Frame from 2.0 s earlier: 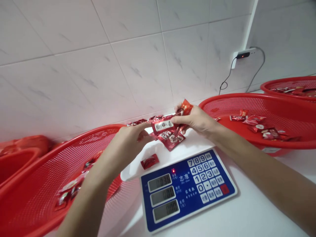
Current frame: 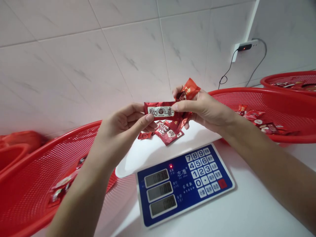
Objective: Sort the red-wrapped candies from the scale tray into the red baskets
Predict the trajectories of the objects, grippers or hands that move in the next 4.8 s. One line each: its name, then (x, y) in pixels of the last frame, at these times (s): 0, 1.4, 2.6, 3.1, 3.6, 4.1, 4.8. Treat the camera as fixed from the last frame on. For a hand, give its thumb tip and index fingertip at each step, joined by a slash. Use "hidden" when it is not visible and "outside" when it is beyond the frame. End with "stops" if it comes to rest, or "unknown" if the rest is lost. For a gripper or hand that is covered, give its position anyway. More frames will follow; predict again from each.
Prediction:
bunch of orange and red candies: (187, 99) (193, 95) (180, 117) (189, 108) (188, 109) (188, 112) (183, 123)
red candy with long white label: (160, 111) (152, 118) (150, 113) (149, 130) (152, 130) (151, 133) (151, 133)
maroon candy packet with cream label: (162, 128) (162, 128) (169, 114) (171, 104) (170, 103) (163, 106) (159, 116)
left hand: (154, 114)/(154, 114) (144, 118)/(145, 119) (142, 119)/(145, 120) (148, 128)/(146, 135) (149, 133)/(149, 140) (167, 123)/(156, 106) unknown
right hand: (167, 111)/(175, 98) (171, 96)/(183, 94) (170, 118)/(163, 110) (164, 105)/(166, 102) (164, 103)/(166, 102) (156, 106)/(159, 106) (155, 123)/(166, 129)

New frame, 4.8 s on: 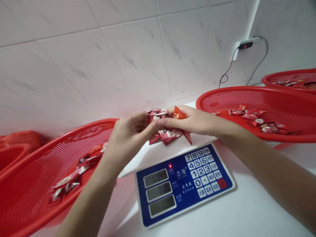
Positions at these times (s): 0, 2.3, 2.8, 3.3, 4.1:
bunch of orange and red candies: (182, 122) (190, 113) (191, 111) (192, 113) (186, 120)
maroon candy packet with cream label: (158, 115) (165, 113) (163, 111) (155, 115) hidden
right hand: (153, 123)/(165, 129) (169, 116)/(181, 118) (169, 112)/(178, 115) (172, 106)/(175, 108) (163, 127)/(179, 127)

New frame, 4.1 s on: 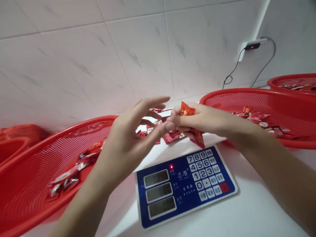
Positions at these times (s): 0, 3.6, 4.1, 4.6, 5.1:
red and gold candy: hidden (188, 95) (169, 114) (157, 131) (157, 131)
left hand: (170, 122)/(169, 102) (176, 125)/(170, 110) (157, 119)/(161, 122) (150, 119)/(152, 120) (151, 121)/(153, 123)
right hand: (166, 126)/(182, 127) (176, 93)/(173, 89) (170, 106)/(169, 107) (197, 79)/(196, 79) (191, 85)/(190, 83)

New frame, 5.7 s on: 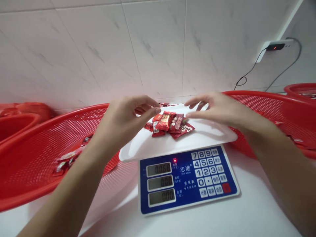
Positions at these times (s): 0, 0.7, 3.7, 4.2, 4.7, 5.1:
left hand: (158, 109)/(160, 112) (141, 125)/(147, 127) unknown
right hand: (184, 115)/(185, 106) (184, 130)/(185, 115) (242, 108)/(241, 104) (252, 130)/(243, 123) (257, 110)/(258, 115) (183, 108)/(181, 93)

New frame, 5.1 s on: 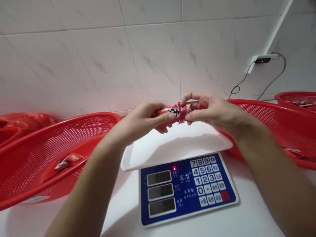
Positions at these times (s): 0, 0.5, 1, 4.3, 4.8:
red candy with bold black character: (170, 113) (170, 123) (168, 131) (169, 134) (169, 134)
red candy with white oval: hidden hidden (195, 108) (186, 129) (186, 129)
left hand: (181, 114)/(175, 122) (169, 123)/(171, 122) (163, 130)/(161, 129) (163, 114)/(166, 117) (172, 120)/(170, 124)
right hand: (181, 120)/(179, 106) (179, 123)/(173, 117) (184, 115)/(184, 99) (254, 138)/(247, 127) unknown

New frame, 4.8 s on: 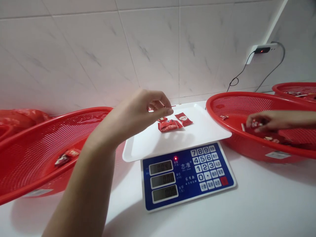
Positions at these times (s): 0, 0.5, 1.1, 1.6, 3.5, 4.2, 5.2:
small candy with yellow label: hidden hidden (165, 110) (161, 119) (156, 122) hidden hidden
red and white patterned candy: hidden (177, 92) (181, 107) (178, 109) (170, 115) stops
orange-red candy with gold lettering: hidden hidden hidden hidden hidden (170, 106) (153, 131)
maroon candy packet with serrated edge: hidden hidden hidden hidden hidden (191, 90) (204, 82)
left hand: (172, 110)/(170, 115) (175, 112)/(174, 109) (159, 108)/(159, 113) (161, 109)/(162, 112) (168, 105)/(166, 108) (169, 104)/(169, 103) (174, 100)/(171, 104)

